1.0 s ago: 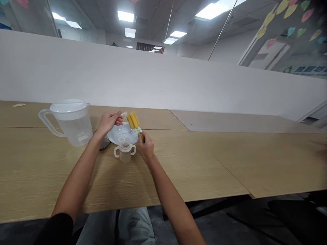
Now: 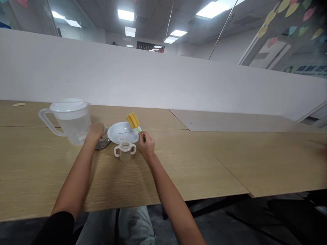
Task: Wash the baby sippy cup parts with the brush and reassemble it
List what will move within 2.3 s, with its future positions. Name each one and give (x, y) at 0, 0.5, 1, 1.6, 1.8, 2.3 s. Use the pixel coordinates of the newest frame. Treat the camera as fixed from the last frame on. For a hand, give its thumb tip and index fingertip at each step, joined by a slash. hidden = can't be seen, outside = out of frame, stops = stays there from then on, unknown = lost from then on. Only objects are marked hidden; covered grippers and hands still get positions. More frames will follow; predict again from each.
white screw ring: (122, 140) (122, 140) (124, 119) (127, 121) (128, 121) (124, 118)
left hand: (102, 138)/(103, 135) (122, 134)/(123, 133) (125, 117)/(124, 117) (130, 119)/(129, 121) (131, 125)/(130, 115) (124, 121)/(125, 108)

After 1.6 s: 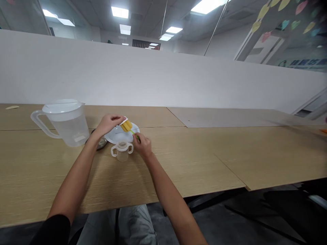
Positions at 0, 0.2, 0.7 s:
yellow sponge brush with green handle: (130, 129) (130, 129) (133, 124)
left hand: (126, 118)/(125, 120) (127, 124)/(126, 114) (120, 121)/(121, 108)

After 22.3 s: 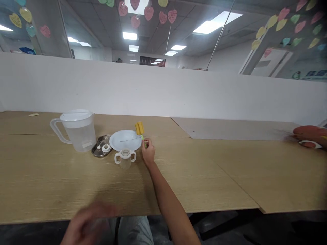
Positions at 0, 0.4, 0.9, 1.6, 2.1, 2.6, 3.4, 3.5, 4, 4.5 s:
yellow sponge brush with green handle: (141, 133) (141, 132) (134, 131) (120, 131) (120, 136) (130, 136) (148, 135) (145, 137) (141, 137) (142, 136)
clear sippy cup with two handles: (125, 159) (126, 158) (124, 160) (119, 129) (113, 134) (116, 136) (115, 140) (116, 149) (122, 160) (121, 160)
left hand: (106, 220)/(115, 210) (129, 159)/(120, 144) (129, 163)/(124, 152) (120, 133)/(124, 125) (117, 139)/(120, 130) (119, 139)/(122, 130) (115, 135)/(114, 131) (116, 144)/(116, 139) (125, 162)/(123, 150) (106, 135)/(107, 135)
right hand: (144, 141)/(143, 141) (143, 140)/(143, 140) (143, 141)/(142, 141) (128, 136)/(127, 134) (131, 136)/(132, 137) (150, 131)/(148, 134) (157, 139)/(155, 139) (151, 142)/(150, 142) (146, 147)/(144, 149) (145, 140)/(144, 137)

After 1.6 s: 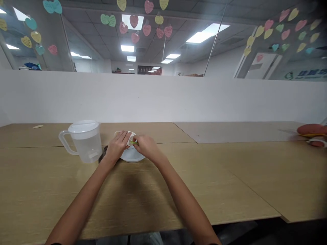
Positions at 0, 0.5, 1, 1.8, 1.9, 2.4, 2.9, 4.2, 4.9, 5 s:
yellow sponge brush with green handle: (133, 142) (133, 147) (142, 146) (157, 144) (153, 146) (149, 146) (150, 145) (149, 140) stops
clear sippy cup with two handles: (126, 138) (120, 144) (123, 145) (123, 149) (124, 159) (130, 171) stops
flexible straw with white weight: (106, 156) (106, 156) (106, 156) (106, 156) (106, 156) (106, 156) hidden (114, 147) (127, 137) (128, 139)
thin wire straw brush: (139, 148) (139, 148) (139, 148) (139, 148) (139, 148) (139, 148) (139, 148) (142, 147) (142, 140) (143, 135)
left hand: (128, 143)/(131, 134) (124, 149)/(127, 139) (127, 149)/(128, 139) (123, 145)/(120, 141) (125, 154)/(123, 149) (134, 173)/(131, 160) (112, 145)/(113, 145) (111, 144)/(113, 145) (125, 137)/(128, 136) (128, 138)/(130, 138)
right hand: (135, 145)/(134, 143) (139, 145)/(139, 146) (157, 139)/(155, 142) (163, 147)/(162, 147) (158, 149)/(156, 150) (153, 156)/(151, 157) (152, 148)/(150, 145) (150, 147)/(149, 145) (158, 143)/(155, 141) (165, 141)/(163, 138)

